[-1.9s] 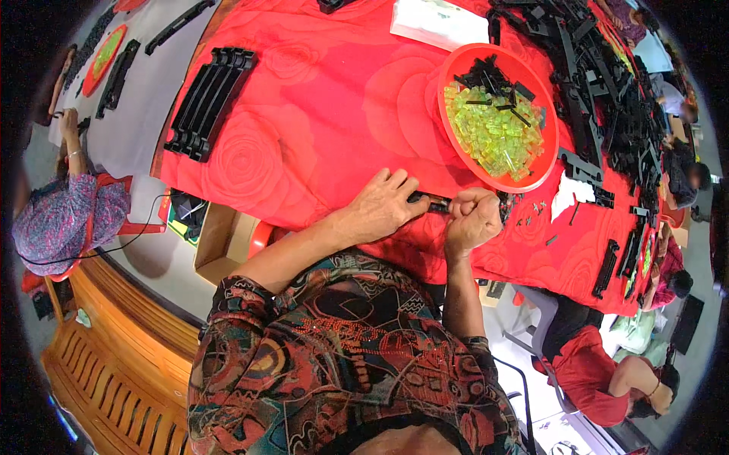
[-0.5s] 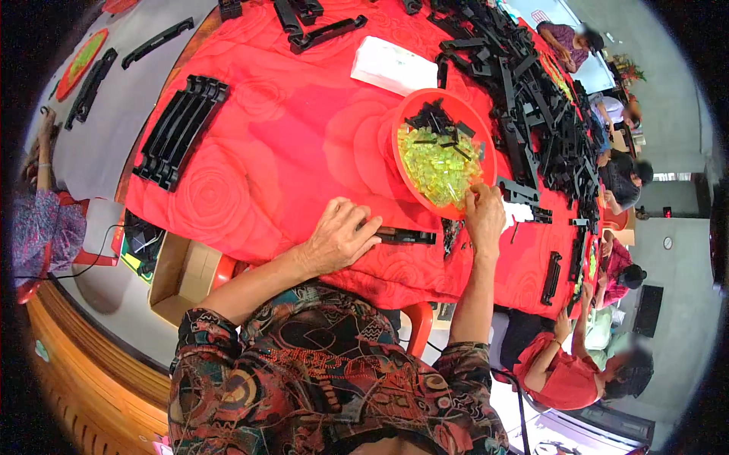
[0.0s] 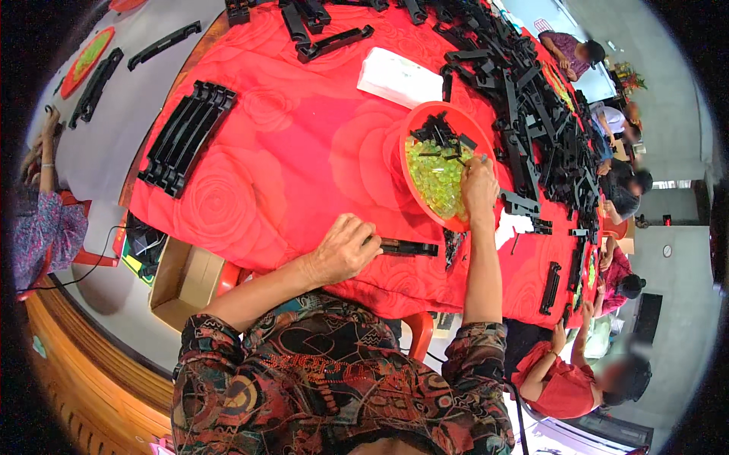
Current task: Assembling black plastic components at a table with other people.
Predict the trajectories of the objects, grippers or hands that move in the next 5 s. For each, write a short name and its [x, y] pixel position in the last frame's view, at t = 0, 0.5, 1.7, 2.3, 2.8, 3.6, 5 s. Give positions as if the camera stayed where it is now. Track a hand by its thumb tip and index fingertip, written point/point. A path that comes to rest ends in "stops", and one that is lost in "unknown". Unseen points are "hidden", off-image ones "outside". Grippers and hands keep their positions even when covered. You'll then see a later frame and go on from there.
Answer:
small black plastic cover: hidden [472, 168] [396, 268] [397, 277] [391, 239] stops
left hand: [376, 253]/[375, 242] [377, 248]/[380, 236] [379, 275]/[383, 268] [380, 286]/[388, 275] [364, 251]/[372, 238] [366, 253]/[377, 242] [366, 249]/[381, 243]
right hand: [466, 168]/[470, 164] [471, 173]/[475, 172] [399, 271]/[398, 277] [402, 273]/[405, 277] [405, 242]/[404, 246] [399, 240]/[407, 250] [402, 242]/[410, 252]

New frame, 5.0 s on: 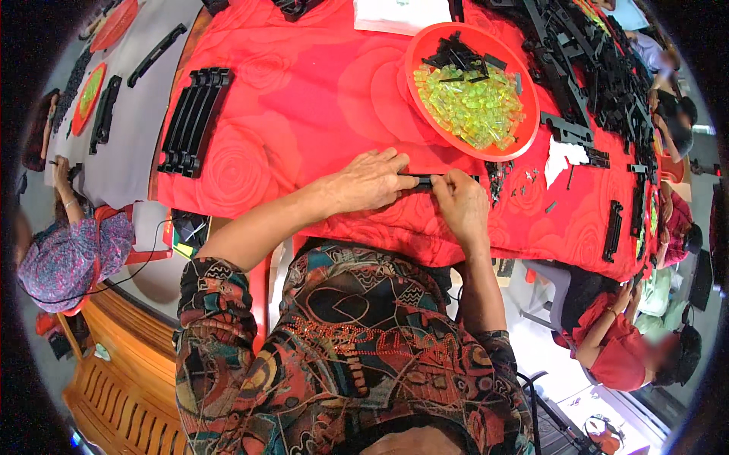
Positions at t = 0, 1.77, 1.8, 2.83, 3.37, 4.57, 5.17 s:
long black plastic housing: [421, 182] [435, 182] [435, 181] [439, 179] [439, 178] [449, 183] [445, 181]
left hand: [397, 192]/[413, 184] [400, 195]/[423, 182] [400, 196]/[423, 183] [417, 182]/[410, 168] [418, 183]/[410, 170] [414, 184]/[434, 182] [414, 182]/[430, 176]
right hand: [435, 179]/[447, 191] [494, 159]/[468, 163] [493, 158]/[468, 163] [498, 160]/[476, 162] stops

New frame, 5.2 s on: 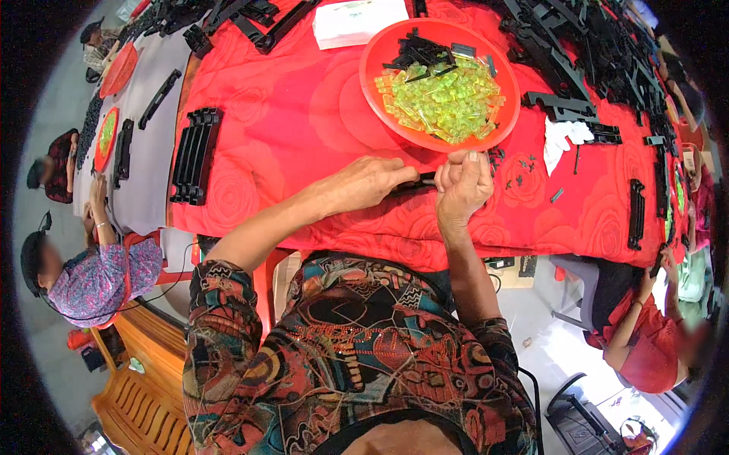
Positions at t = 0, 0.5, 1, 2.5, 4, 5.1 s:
left hand: [396, 188]/[412, 179] [392, 188]/[416, 176] [395, 190]/[413, 177] [396, 187]/[403, 173] [378, 207]/[387, 191] [380, 205]/[394, 187]
right hand: [474, 152]/[453, 159] [471, 150]/[450, 159] [472, 152]/[450, 160] [494, 152]/[471, 157] [476, 156]/[456, 162] [425, 182]/[433, 189]

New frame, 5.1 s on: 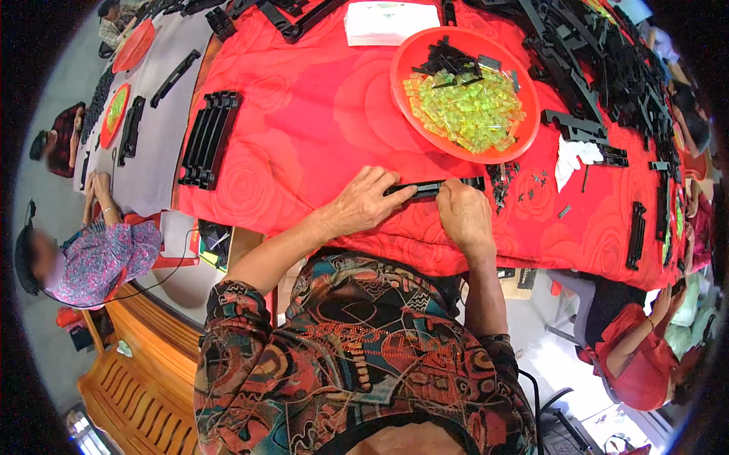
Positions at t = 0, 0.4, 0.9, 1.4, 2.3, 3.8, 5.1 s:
long black plastic housing: [427, 190] [421, 190] [420, 189] [422, 190] [439, 187] [437, 202] [436, 203]
left hand: [396, 206]/[412, 190] [397, 205]/[410, 191] [399, 205]/[408, 192] [400, 204]/[409, 193] [413, 203]/[425, 188] [411, 213]/[428, 200] [409, 213]/[428, 201]
right hand: [442, 187]/[449, 195] [434, 183]/[447, 190] [433, 181]/[443, 186] [432, 184]/[446, 190] [476, 165]/[474, 176] [498, 178]/[472, 181] [493, 176]/[467, 179]

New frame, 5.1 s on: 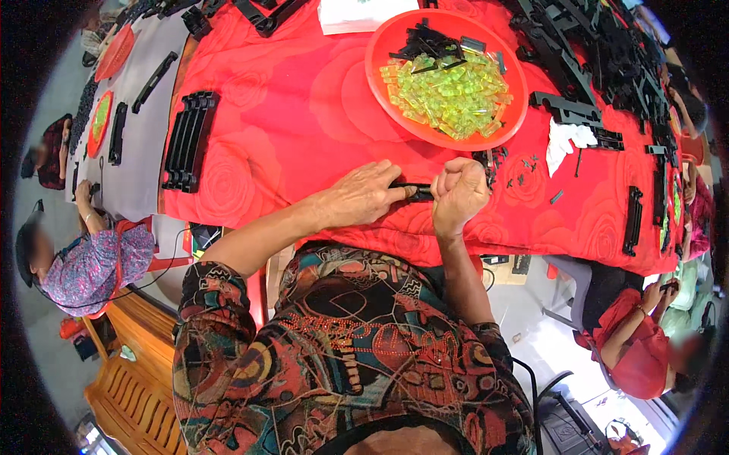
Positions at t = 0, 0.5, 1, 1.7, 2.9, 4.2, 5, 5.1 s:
long black plastic housing: [420, 192] [425, 191] [428, 190] [423, 189] [421, 188] [209, 126] [208, 132] [208, 132]
left hand: [393, 203]/[412, 190] [392, 200]/[413, 187] [404, 198]/[421, 188] [397, 199]/[412, 188] [403, 200]/[413, 190] [213, 145]/[205, 133] [435, 37]/[437, 26] [489, 56]/[487, 46]
right hand: [479, 162]/[451, 166] [502, 165]/[479, 168] [492, 161]/[476, 166] [487, 158]/[463, 159] [463, 157]/[454, 154] [436, 176]/[425, 178] [368, 194]/[377, 192] [357, 200]/[370, 202]

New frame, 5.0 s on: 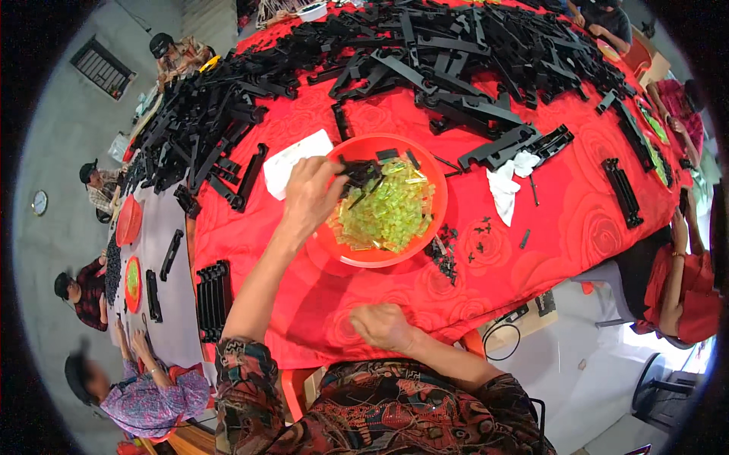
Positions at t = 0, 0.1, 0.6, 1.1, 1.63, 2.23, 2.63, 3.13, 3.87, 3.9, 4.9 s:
long black plastic housing: [497, 147] [497, 147] [508, 141] [478, 138] [348, 289] [359, 286] [363, 284] [363, 284] [363, 284] [363, 284] [372, 300]
small yellow-green level vial: hidden hidden hidden hidden hidden hidden hidden hidden [363, 315] [363, 316] [379, 292]
thin metal hand tool: hidden hidden hidden hidden [398, 307] [395, 315] [393, 320] [391, 326] [394, 320] [393, 321] [413, 301]
left hand: [342, 179]/[338, 169] [390, 166]/[384, 159] [473, 169]/[472, 153] [448, 177]/[449, 161] [311, 311]/[320, 299] [321, 294]/[324, 290] [314, 273]/[313, 267] [386, 232]/[393, 222] [347, 310]/[344, 305] [349, 312]/[346, 307] [358, 313]/[350, 299]
right hand: [351, 321]/[358, 317] [346, 328]/[357, 326] [356, 340]/[364, 337] [352, 331]/[358, 328] [356, 329]/[362, 326] [354, 344]/[359, 343] [350, 356]/[353, 353] [349, 349]/[357, 347] [371, 311]/[371, 299] [369, 312]/[370, 301] [391, 289]/[392, 283]

